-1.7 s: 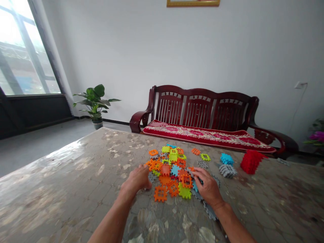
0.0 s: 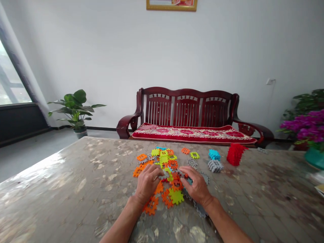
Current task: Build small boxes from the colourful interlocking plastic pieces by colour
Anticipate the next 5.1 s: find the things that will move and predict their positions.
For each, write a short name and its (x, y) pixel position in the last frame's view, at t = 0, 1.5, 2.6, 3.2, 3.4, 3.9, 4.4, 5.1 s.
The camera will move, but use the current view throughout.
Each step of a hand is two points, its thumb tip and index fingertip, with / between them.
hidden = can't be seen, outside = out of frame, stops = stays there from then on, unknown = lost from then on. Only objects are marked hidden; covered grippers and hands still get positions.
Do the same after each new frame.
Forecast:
grey window piece: (137, 198) (137, 198) (137, 198) (138, 199) (168, 174) (184, 170) (187, 165) (217, 163)
grey interlocking piece: (163, 175) (218, 161) (214, 163) (214, 163) (214, 163) (214, 163) (214, 163) hidden
left hand: (156, 177)/(163, 177) (132, 166)/(133, 163) (129, 166)/(130, 163) (129, 167)/(131, 163) (130, 167)/(133, 164) stops
right hand: (183, 178)/(179, 170) (217, 162)/(222, 160) (147, 205)/(142, 194) (139, 203)/(136, 185) (170, 180)/(164, 164) (186, 174)/(186, 162) (188, 169)/(190, 158) (215, 163)/(221, 155)

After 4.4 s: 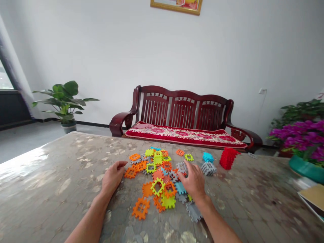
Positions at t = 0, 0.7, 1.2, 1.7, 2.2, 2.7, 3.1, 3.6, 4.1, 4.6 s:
grey window piece: (181, 167) (210, 166) (209, 166) (209, 166) (209, 166) (209, 166) (209, 166) (209, 166) (209, 166) hidden
grey lattice piece: hidden hidden hidden hidden (143, 161) (144, 160) (146, 158) (156, 166) (174, 177) (208, 161)
left hand: (123, 169)/(127, 164) (124, 168)/(127, 165) (130, 168)/(134, 163) (132, 166)/(134, 168) (144, 158)/(141, 157) (145, 161)/(144, 158) (146, 160)/(143, 158) (152, 168)/(155, 169) (172, 179)/(169, 180) (138, 164)/(140, 158)
right hand: (182, 172)/(184, 160) (209, 166)/(215, 158) (188, 172)/(186, 165) (187, 172)/(183, 171) (189, 170)/(185, 169) (189, 170)/(184, 170) (189, 170)/(184, 170) (185, 173)/(183, 170) (170, 183)/(169, 176) (204, 163)/(209, 157)

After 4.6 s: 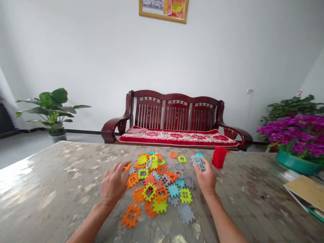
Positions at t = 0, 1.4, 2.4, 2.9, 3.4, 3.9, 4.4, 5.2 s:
grey toothed square piece: hidden hidden (183, 175) (180, 176) (200, 161) (200, 164) stops
left hand: (129, 170)/(131, 164) (115, 176)/(117, 173) stops
right hand: (195, 164)/(200, 158) (199, 171)/(211, 162) (183, 178)/(180, 169) (181, 178)/(178, 170) (201, 166)/(203, 156) (205, 166)/(209, 157) (198, 165)/(207, 157) (199, 166)/(210, 159)

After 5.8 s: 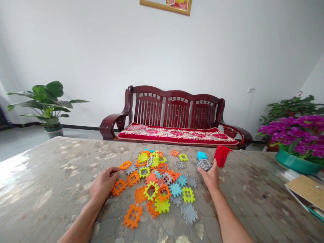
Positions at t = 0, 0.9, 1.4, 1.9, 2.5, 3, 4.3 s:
right hand: (199, 167)/(213, 158) (202, 163)/(211, 157) (200, 162)/(215, 158) (198, 162)/(213, 157) (200, 162)/(209, 157) (205, 162)/(208, 158) (200, 165)/(213, 157)

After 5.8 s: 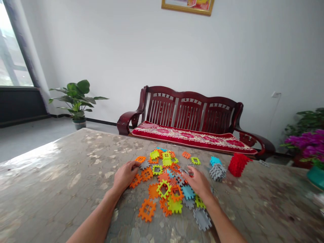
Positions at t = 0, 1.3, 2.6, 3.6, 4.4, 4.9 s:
orange window piece: (147, 210) (147, 210) (147, 210) (139, 217) (131, 206) (131, 206)
lime green frame piece: (164, 189) (164, 189) (164, 189) (158, 208) (146, 198) (146, 198)
left hand: (135, 169)/(139, 166) (136, 166)/(138, 166) (144, 170)/(139, 162) (166, 194)/(169, 178) (134, 169)/(137, 164) (130, 169)/(131, 163)
right hand: (184, 173)/(186, 167) (218, 164)/(223, 160) (164, 166)/(161, 167) (175, 195)/(171, 183) (182, 193)/(177, 180) (175, 180)/(170, 177)

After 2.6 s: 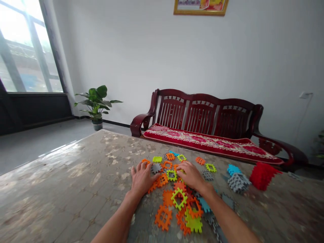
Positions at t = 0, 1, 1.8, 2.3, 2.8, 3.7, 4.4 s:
grey solid square piece: hidden hidden hidden hidden hidden (207, 181) (214, 199)
orange window piece: (164, 217) (156, 223) (147, 210) stops
lime green frame piece: (179, 198) (174, 216) (162, 203) stops
left hand: (158, 174)/(153, 164) (183, 201)/(185, 185) (149, 172)/(151, 166) (145, 172)/(145, 165) (147, 164)/(141, 159) (158, 169)/(160, 169) (157, 170)/(159, 169)
right hand: (179, 172)/(175, 172) (192, 203)/(187, 190) (199, 203)/(193, 188) (191, 187)/(185, 183) (191, 179)/(191, 176) (210, 173)/(202, 179) (220, 212)/(211, 191)

